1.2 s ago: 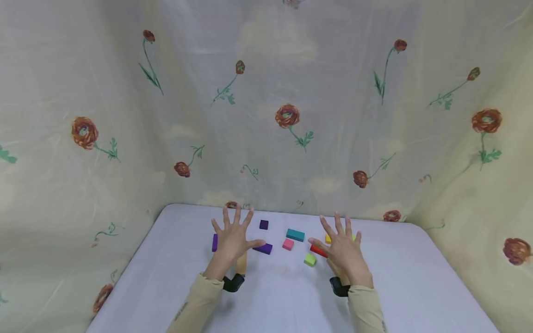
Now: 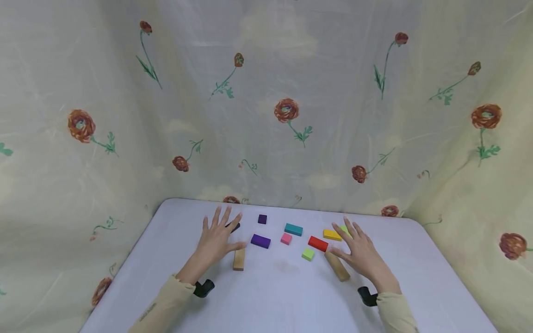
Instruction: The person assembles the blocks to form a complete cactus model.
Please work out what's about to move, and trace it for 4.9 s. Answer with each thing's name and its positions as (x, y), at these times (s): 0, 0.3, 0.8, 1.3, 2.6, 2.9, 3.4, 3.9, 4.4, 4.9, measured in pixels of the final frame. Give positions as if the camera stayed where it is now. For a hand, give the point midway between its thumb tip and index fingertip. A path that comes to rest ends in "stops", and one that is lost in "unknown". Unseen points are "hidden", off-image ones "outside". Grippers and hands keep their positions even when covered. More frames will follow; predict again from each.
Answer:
long wooden block: (239, 259) (239, 259) (241, 255) (240, 256) (267, 266) (275, 270) (280, 279) (283, 291) stops
left hand: (251, 225) (251, 237) (251, 248) (250, 255) (274, 266) (281, 271) (285, 278) (288, 290) stops
right hand: (333, 233) (335, 247) (337, 258) stops

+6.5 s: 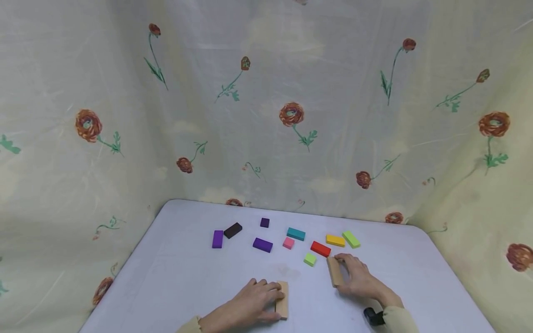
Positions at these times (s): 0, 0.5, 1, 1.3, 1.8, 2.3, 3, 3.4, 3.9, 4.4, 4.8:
long wooden block: (336, 272) (333, 271) (334, 269) (326, 259) (298, 252) (283, 257) (279, 261) stops
right hand: (335, 265) (333, 264) (333, 260) (326, 253) (300, 247) (287, 249) (283, 254) (284, 253) (287, 248) (288, 252) (289, 254)

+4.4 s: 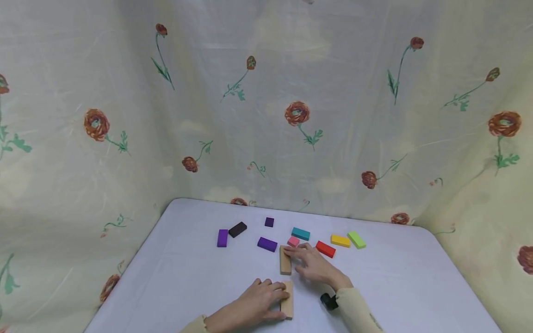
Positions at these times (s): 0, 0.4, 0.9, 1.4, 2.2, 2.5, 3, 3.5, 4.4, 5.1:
left hand: (293, 298) (293, 298) (294, 298) (294, 298) (293, 284) stops
right hand: (293, 252) (293, 254) (294, 258) (294, 261) (302, 242) (301, 238) (297, 236) stops

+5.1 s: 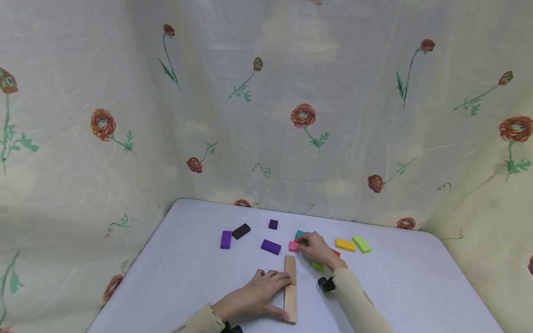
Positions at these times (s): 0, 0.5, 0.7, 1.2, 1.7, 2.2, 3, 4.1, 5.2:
red block: (336, 253) (336, 253) (336, 253) (336, 253) (336, 253) (336, 253) (329, 253) (325, 251) (312, 269)
right hand: (298, 239) (296, 241) (295, 243) (294, 245) (303, 239) (329, 236) (333, 246) (329, 247) (316, 264)

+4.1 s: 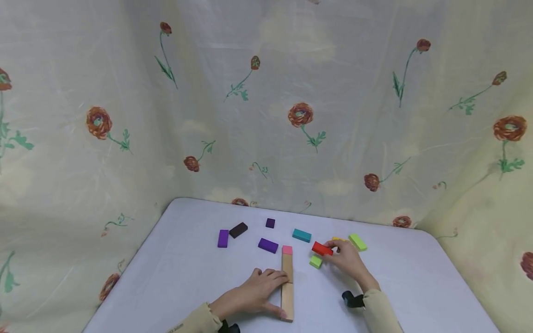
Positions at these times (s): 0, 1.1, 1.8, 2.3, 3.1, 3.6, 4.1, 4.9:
red block: (322, 250) (309, 267) (309, 260) (306, 261) (302, 264) stops
small lime green block: (316, 262) (314, 258) (314, 249) stops
right hand: (326, 246) (313, 262) (312, 254) (310, 257) (306, 259) (305, 256) (328, 237) (345, 238)

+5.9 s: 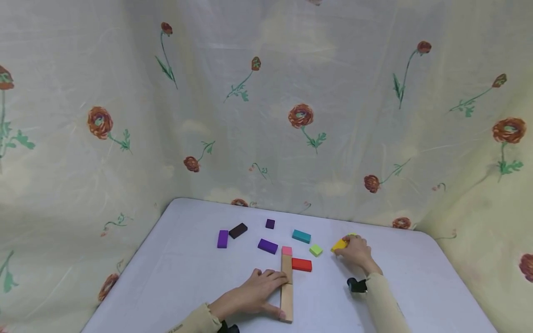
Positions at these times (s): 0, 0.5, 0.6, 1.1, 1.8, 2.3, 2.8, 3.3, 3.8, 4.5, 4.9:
yellow block: (339, 246) (335, 257) (332, 262) (319, 261) (313, 247) (313, 249) stops
small lime green block: (316, 250) (316, 250) (316, 250) (314, 247) (309, 234) stops
right hand: (340, 242) (335, 252) (333, 255) (320, 255) (315, 242) (314, 244) (313, 246) (313, 248) (314, 246) (342, 234) (356, 237)

